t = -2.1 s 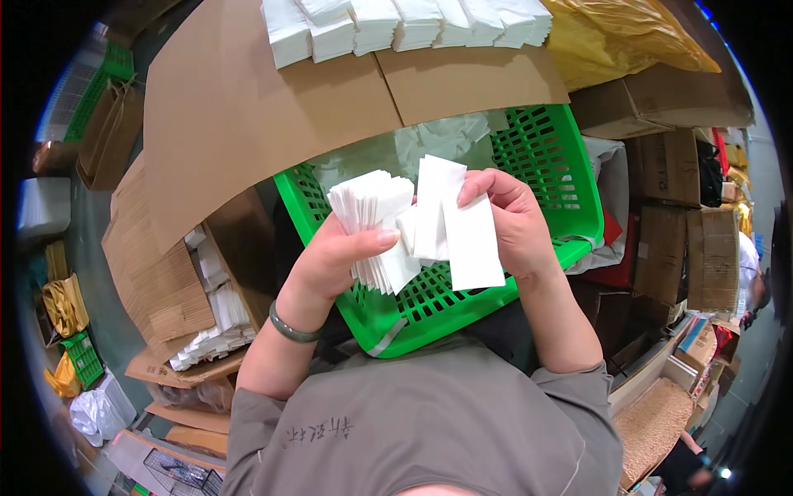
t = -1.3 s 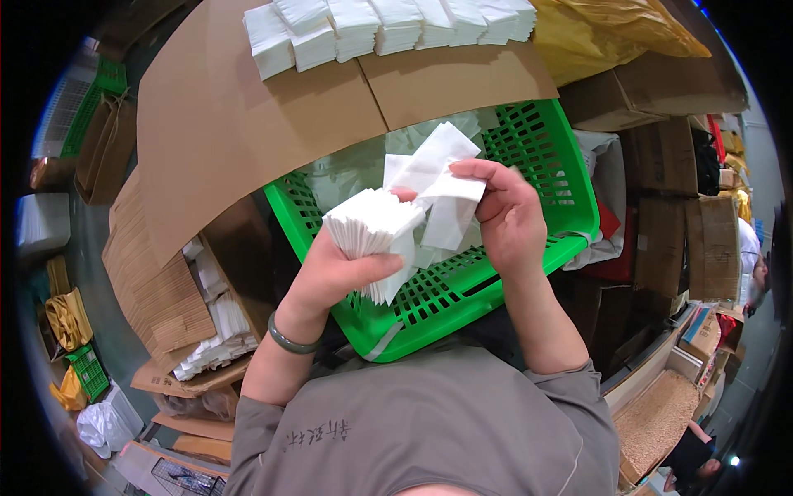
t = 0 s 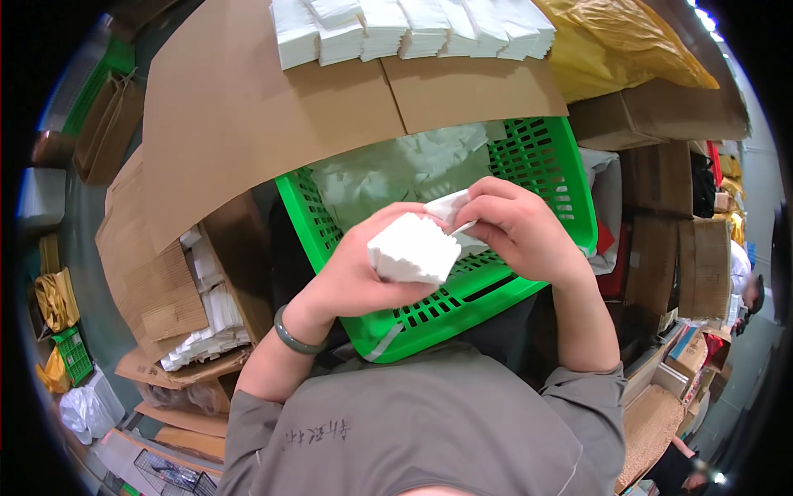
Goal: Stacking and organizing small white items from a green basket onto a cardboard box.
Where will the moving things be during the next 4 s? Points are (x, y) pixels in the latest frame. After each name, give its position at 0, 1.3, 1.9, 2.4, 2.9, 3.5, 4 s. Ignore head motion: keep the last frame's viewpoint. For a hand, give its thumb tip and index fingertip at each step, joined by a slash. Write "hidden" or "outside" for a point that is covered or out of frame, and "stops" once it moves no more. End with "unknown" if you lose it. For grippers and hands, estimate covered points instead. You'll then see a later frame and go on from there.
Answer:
stack of white folded cloth pieces: (413, 249) (361, 218) (383, 230) (378, 237) (371, 239) (360, 228) (317, 212)
small bunch of white cloth pieces: (446, 206) (413, 245) (419, 243) (421, 252) (404, 254) hidden hidden
left hand: (430, 286)/(440, 230) (374, 224)/(390, 181) (404, 247)/(415, 205) (395, 253)/(415, 211) (388, 251)/(419, 213) (357, 230)/(390, 183) (261, 215)/(324, 159)
right hand: (475, 231)/(466, 226) (422, 216)/(420, 205) (435, 216)/(433, 202) (432, 226)/(444, 206) (417, 224)/(420, 196) (397, 191)/(380, 168) (408, 228)/(414, 213)

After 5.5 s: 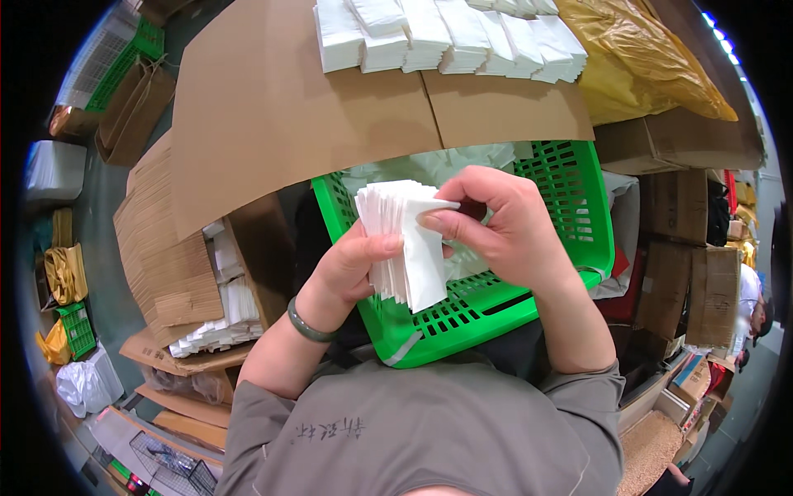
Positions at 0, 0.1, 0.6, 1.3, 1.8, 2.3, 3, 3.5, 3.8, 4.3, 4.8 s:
stack of white folded cloth pieces: (394, 238) (394, 236) (361, 217) (365, 214) (402, 231) (409, 242) (403, 232) (407, 234) (402, 241) (390, 232) (341, 221)
white folded cloth piece: hidden hidden hidden hidden (478, 209) (471, 229) (480, 258) (508, 319) (431, 252) hidden hidden
left hand: (398, 241)/(437, 202) (394, 238)/(432, 200) (315, 205)/(384, 172) (318, 202)/(386, 169) (410, 228)/(436, 198) (415, 242)/(449, 216) (403, 225)/(437, 198) (406, 230)/(439, 205) (397, 233)/(437, 208) (373, 213)/(412, 194) (294, 201)/(357, 177)
right hand: (430, 231)/(441, 220) (429, 209)/(444, 193) (449, 187)/(445, 176) (439, 220)/(448, 223) (484, 263)/(469, 243) (461, 282)/(444, 260) (496, 231)/(483, 222) (508, 266)/(494, 251) (433, 223)/(439, 198) (405, 222)/(404, 195) (448, 209)/(451, 196)

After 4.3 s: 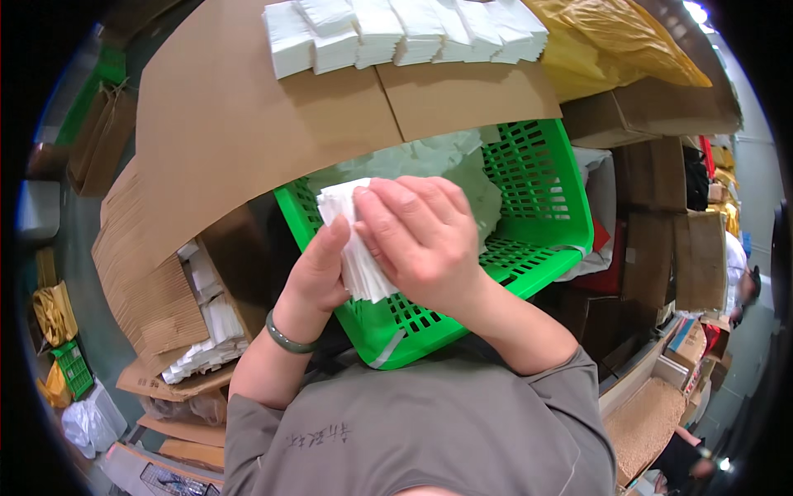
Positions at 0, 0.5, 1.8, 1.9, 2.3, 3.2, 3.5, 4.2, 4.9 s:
stack of white folded cloth pieces: (357, 236) (307, 230) (363, 242) (363, 240) (359, 238) (305, 229) (317, 225) (339, 225) (344, 228)
white folded cloth piece: hidden hidden (385, 285) (387, 279) (385, 260) hidden hidden hidden hidden
white folded cloth piece: hidden hidden hidden hidden hidden hidden hidden (455, 140) (367, 249)
left hand: (338, 219)/(377, 193) (257, 216)/(318, 183) (357, 255)/(406, 218) (354, 255)/(409, 218) (345, 236)/(394, 199) (243, 230)/(311, 179) (253, 222)/(322, 176) (312, 210)/(357, 176) (334, 219)/(372, 187)
right hand: (372, 223)/(366, 197) (419, 202)/(421, 189) (401, 264)/(401, 244) (397, 252)/(399, 233) (392, 207)/(395, 181) (413, 237)/(414, 217) (383, 227)/(391, 207) (438, 165)/(455, 154) (383, 291)/(383, 214)

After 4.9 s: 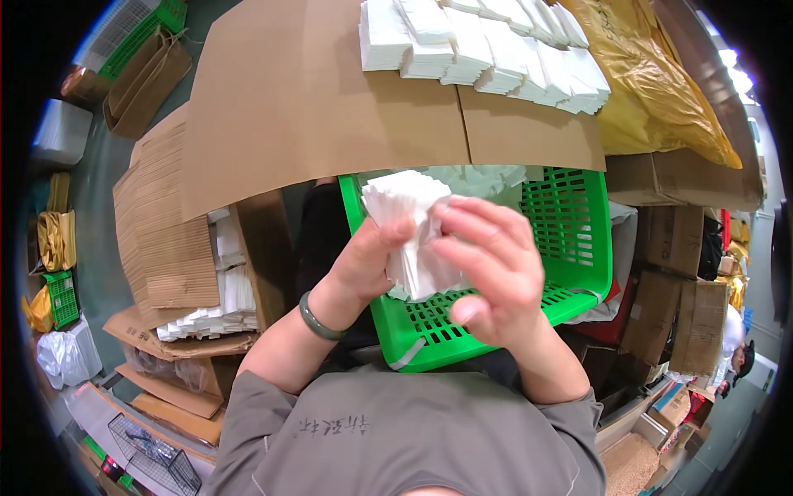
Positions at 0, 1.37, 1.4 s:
stack of white folded cloth pieces: (410, 229) (463, 238) (461, 226)
left hand: (401, 219)/(435, 197) (472, 276)/(467, 218) (464, 259)/(460, 201)
right hand: (446, 295)/(451, 226) (495, 168)/(513, 209) (496, 152)/(509, 195)

